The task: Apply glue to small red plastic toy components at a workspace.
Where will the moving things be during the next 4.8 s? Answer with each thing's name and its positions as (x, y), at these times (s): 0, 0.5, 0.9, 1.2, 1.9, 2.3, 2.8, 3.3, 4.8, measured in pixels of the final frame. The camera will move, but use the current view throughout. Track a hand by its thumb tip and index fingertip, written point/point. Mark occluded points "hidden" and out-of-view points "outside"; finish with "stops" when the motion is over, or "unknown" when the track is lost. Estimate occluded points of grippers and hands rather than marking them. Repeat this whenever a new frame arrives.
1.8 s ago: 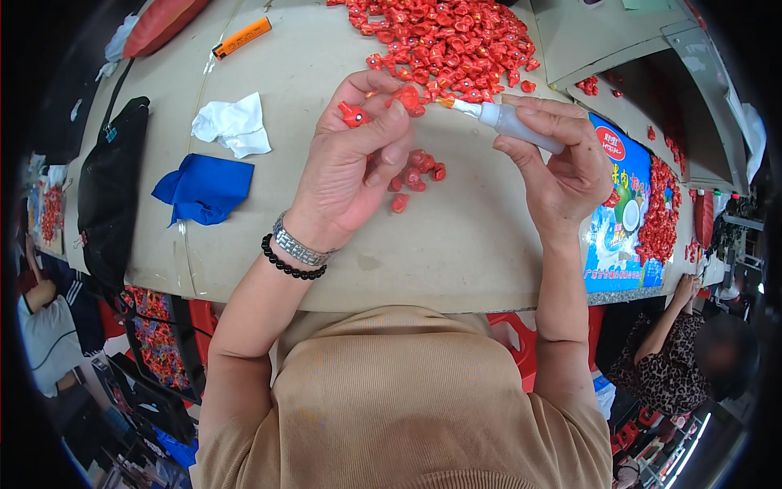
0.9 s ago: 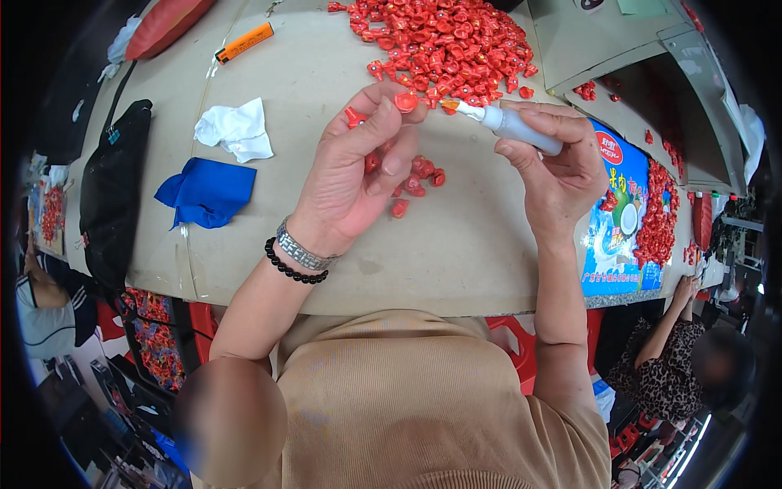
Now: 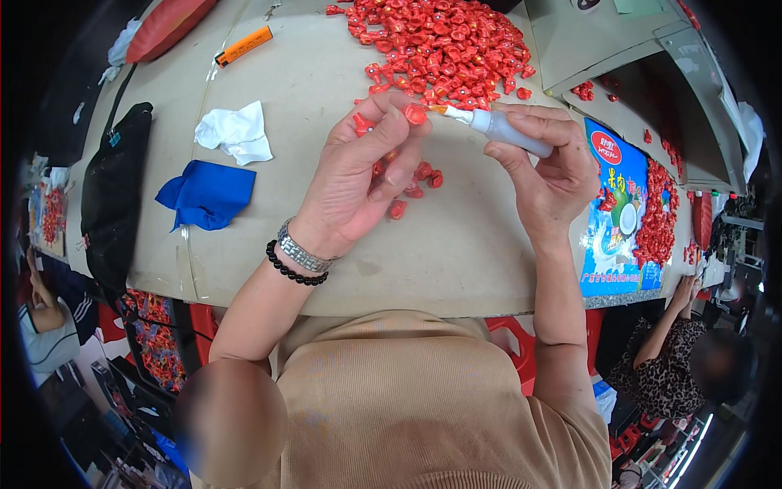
white glue bottle with orange nozzle: (505, 130) (506, 129) (505, 130) (511, 132) (507, 133) (496, 125) (465, 159) (497, 130) (536, 125)
red plastic toy head piece: (415, 114) (402, 105) (401, 105) (404, 107) (404, 108) (341, 64) (327, 60) (375, 84) (426, 123)
red plastic toy body piece: hidden hidden hidden hidden hidden (436, 178) (438, 177) (455, 144) (486, 122)
handful of red plastic toy pieces: (364, 126) (355, 122) (354, 121) (356, 122) (357, 123) (327, 125) (316, 123) (350, 144) (372, 135)
left hand: (393, 110)/(407, 101) (382, 103)/(401, 98) (380, 102)/(401, 99) (381, 103)/(401, 98) (382, 104)/(400, 95) (313, 68)/(346, 64) (286, 61)/(312, 59) (347, 83)/(379, 86) (405, 116)/(421, 117)
right hand: (486, 142)/(513, 123) (487, 146)/(514, 120) (486, 146)/(513, 121) (492, 148)/(521, 125) (489, 146)/(517, 124) (464, 133)/(474, 108) (448, 184)/(450, 160) (458, 152)/(463, 140) (495, 119)/(487, 107)

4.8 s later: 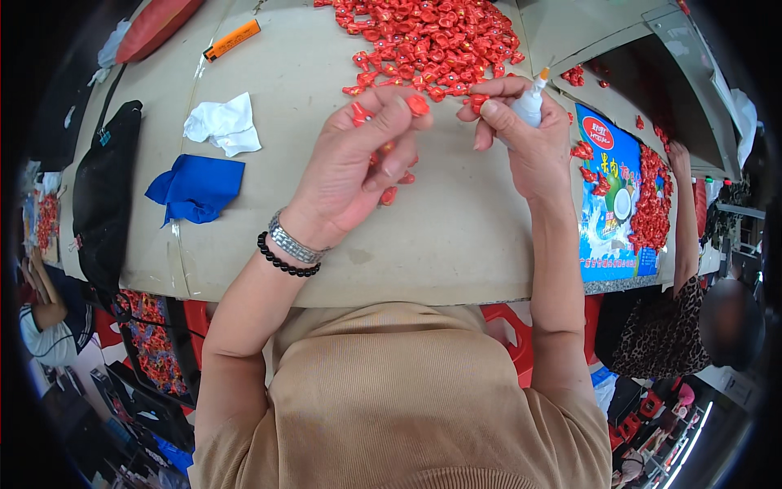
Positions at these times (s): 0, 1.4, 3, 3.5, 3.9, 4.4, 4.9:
white glue bottle with orange nozzle: (528, 106) (497, 130) (503, 139) (494, 149) (491, 148) (510, 133) (569, 129)
red plastic toy head piece: (417, 105) (437, 132) (434, 118) (429, 126) (430, 127) (437, 116) (538, 154)
red plastic toy body piece: (478, 103) (450, 126) (451, 120) (443, 134) (443, 135) (458, 122) (544, 144)
handful of red plastic toy pieces: (363, 119) (381, 135) (371, 136) (374, 151) (375, 156) (379, 139) (378, 146)
left hand: (396, 98)/(411, 100) (431, 134)/(426, 133) (423, 124)/(422, 111) (419, 133)/(419, 117) (421, 136)/(422, 120) (430, 128)/(429, 107) (357, 74)/(417, 95)
right hand: (486, 100)/(478, 90) (448, 127)/(456, 123) (444, 131)/(457, 115) (435, 144)/(450, 132) (431, 145)/(448, 133) (453, 129)/(463, 113) (556, 151)/(551, 142)

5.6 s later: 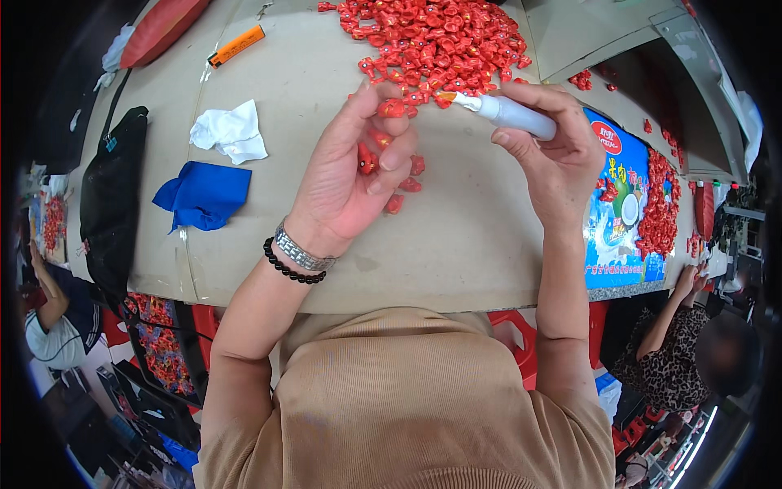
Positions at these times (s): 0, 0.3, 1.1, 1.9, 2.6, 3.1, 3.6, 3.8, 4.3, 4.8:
white glue bottle with orange nozzle: (510, 114) (512, 120) (497, 124) (503, 120) stops
left hand: (368, 93)/(396, 89) (370, 92)/(404, 94) (374, 91)/(412, 113) (371, 95)/(403, 101) (389, 97)/(408, 93) (393, 100)/(401, 87) (396, 107)/(397, 89) (389, 107)/(392, 87) (380, 100)/(393, 89) (383, 101)/(394, 87)

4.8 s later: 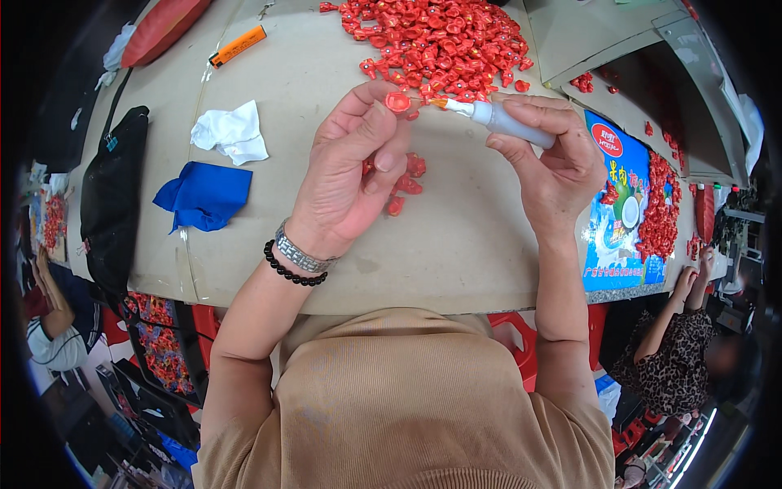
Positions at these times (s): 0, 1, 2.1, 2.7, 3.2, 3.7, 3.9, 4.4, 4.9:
white glue bottle with orange nozzle: (506, 121) (508, 124) (483, 122) (484, 116) (452, 136) (526, 116) (536, 125) (525, 131) (510, 137)
red plastic toy head piece: (397, 101) (398, 104) (379, 95) (314, 57) (320, 58) (411, 101) (435, 124) (446, 136) (444, 142)
red plastic toy body piece: hidden hidden hidden hidden hidden (478, 116) (486, 124) (468, 133) (458, 139)
handful of red plastic toy pieces: (368, 166) (367, 168) (359, 161) (317, 125) (323, 127) hidden hidden hidden hidden
left hand: (384, 104)/(395, 90) (388, 109)/(393, 91) (369, 104)/(367, 81) (293, 66)/(321, 53) (292, 66)/(330, 48) (384, 95)/(411, 92) (422, 123)/(430, 116) (436, 137)/(437, 132) (436, 146)/(433, 143)
right hand: (488, 135)/(512, 111) (487, 139)/(515, 112) (469, 140)/(485, 103) (451, 117)/(456, 100) (446, 136)/(449, 122) (473, 126)/(477, 102) (477, 133)/(489, 113) (470, 129)/(475, 123) (456, 135)/(466, 135)

